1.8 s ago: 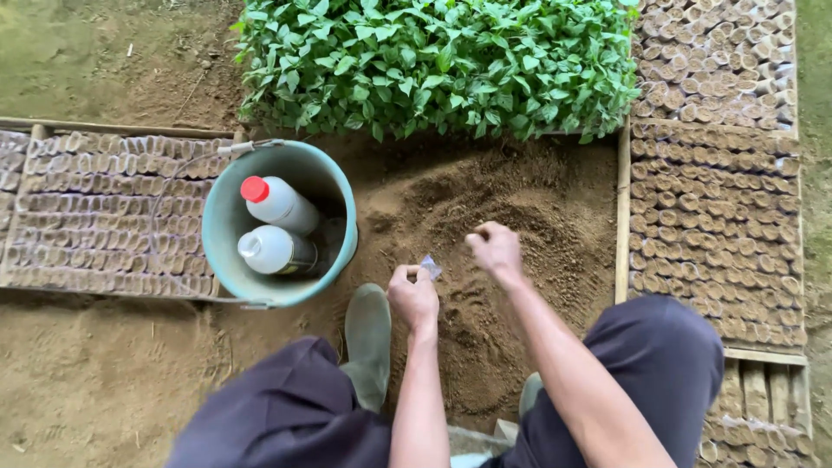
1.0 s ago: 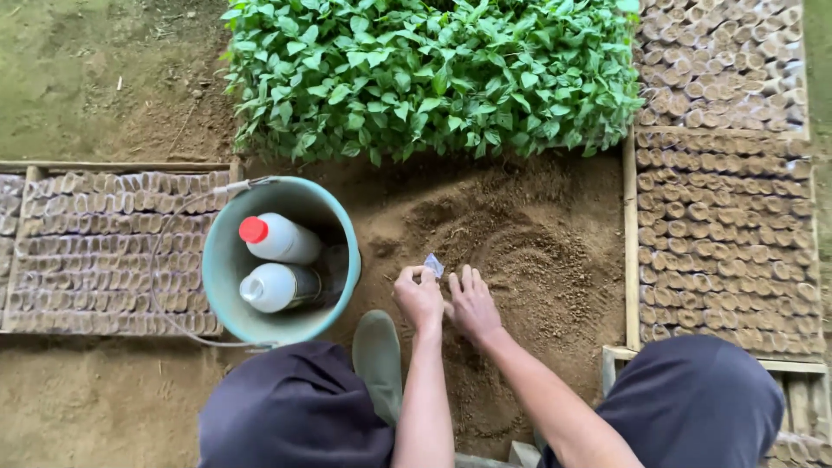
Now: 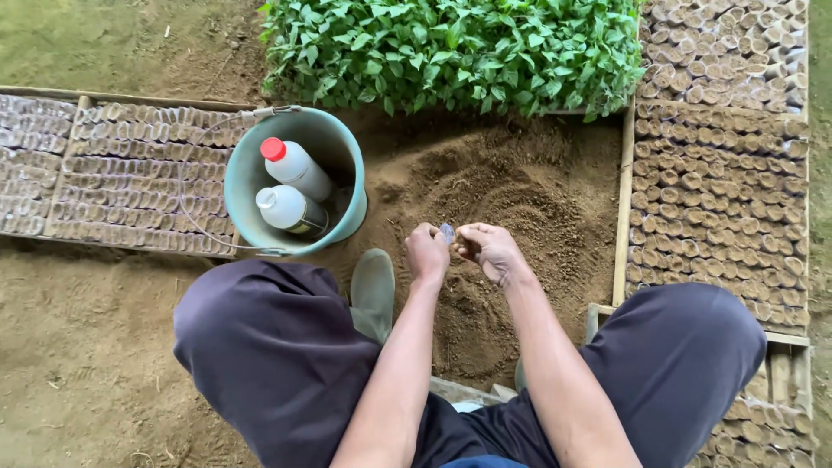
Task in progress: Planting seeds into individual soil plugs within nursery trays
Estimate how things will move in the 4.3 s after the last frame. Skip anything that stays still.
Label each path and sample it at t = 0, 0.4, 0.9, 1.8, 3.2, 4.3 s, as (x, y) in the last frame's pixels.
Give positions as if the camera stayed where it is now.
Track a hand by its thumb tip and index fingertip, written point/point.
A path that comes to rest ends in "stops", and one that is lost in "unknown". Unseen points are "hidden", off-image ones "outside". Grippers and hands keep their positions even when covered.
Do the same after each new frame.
left hand: (437, 239)/(443, 239) (448, 243)/(453, 243) (452, 244)/(456, 244) (444, 240)/(450, 240) (431, 229)/(434, 223) (425, 229)/(431, 221)

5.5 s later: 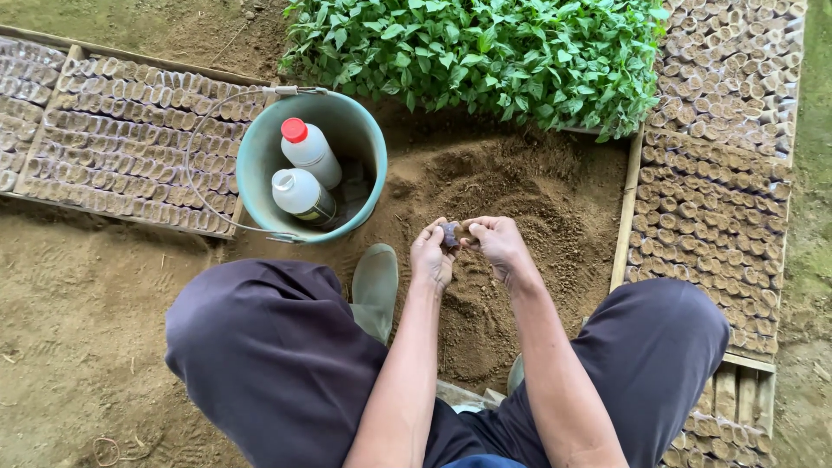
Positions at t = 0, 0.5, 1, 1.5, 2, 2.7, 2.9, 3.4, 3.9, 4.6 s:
right hand: (472, 228)/(463, 225) (470, 238)/(462, 224) (452, 234)/(450, 228) (446, 265)/(448, 244) (455, 263)/(455, 259) (470, 214)/(467, 209) (470, 218)/(465, 211) (469, 219)/(459, 211) (474, 219)/(463, 211) (458, 238)/(455, 233)

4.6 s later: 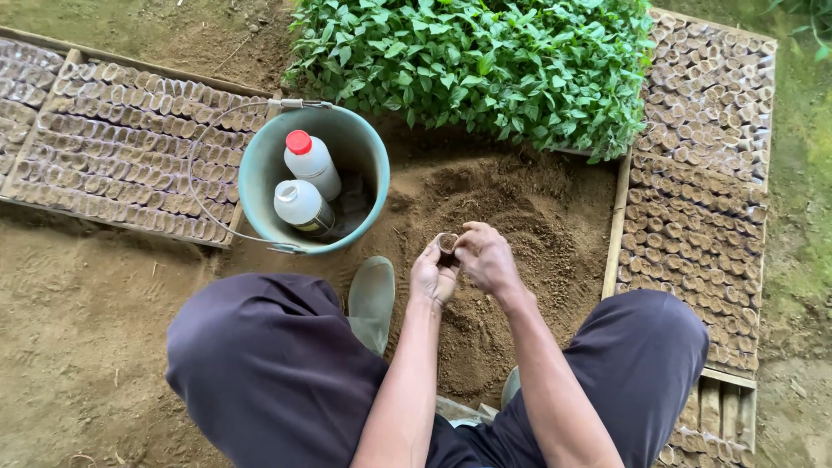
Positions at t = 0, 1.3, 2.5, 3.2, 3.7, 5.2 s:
small plastic seedling bag: (447, 248) (437, 240) (448, 246) (450, 244) (436, 241) (518, 260)
left hand: (435, 243)/(441, 233) (421, 232)/(432, 224) (434, 236)/(442, 228) (434, 236)/(441, 228) (420, 235)/(429, 227) (509, 246)/(523, 242)
right hand: (460, 254)/(457, 249) (453, 261)/(455, 258) (465, 240)/(466, 231) (462, 231)/(459, 237) (441, 302)/(443, 296) (536, 248)/(538, 246)

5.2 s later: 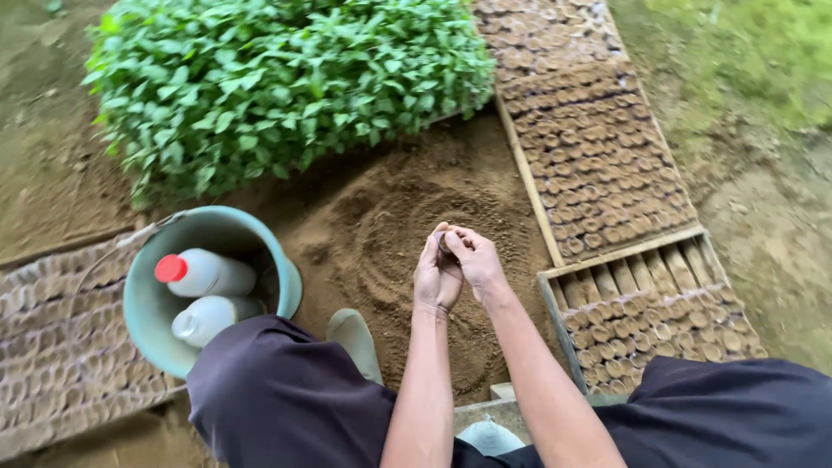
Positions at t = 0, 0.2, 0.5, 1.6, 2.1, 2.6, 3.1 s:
small plastic seedling bag: (446, 246) (463, 248) (485, 252) (669, 246) (675, 289) (668, 294) hidden
left hand: (432, 236)/(442, 225) (449, 236)/(462, 226) (473, 237)/(486, 230) (603, 232)/(604, 231) (690, 262)/(671, 276) (683, 271)/(661, 293) (698, 272)/(677, 284)
right hand: (452, 230)/(455, 225) (466, 226)/(470, 223) (492, 226)/(497, 226) (676, 243)/(673, 231) (670, 289)/(670, 282) (653, 296)/(651, 292) (666, 295)/(660, 291)

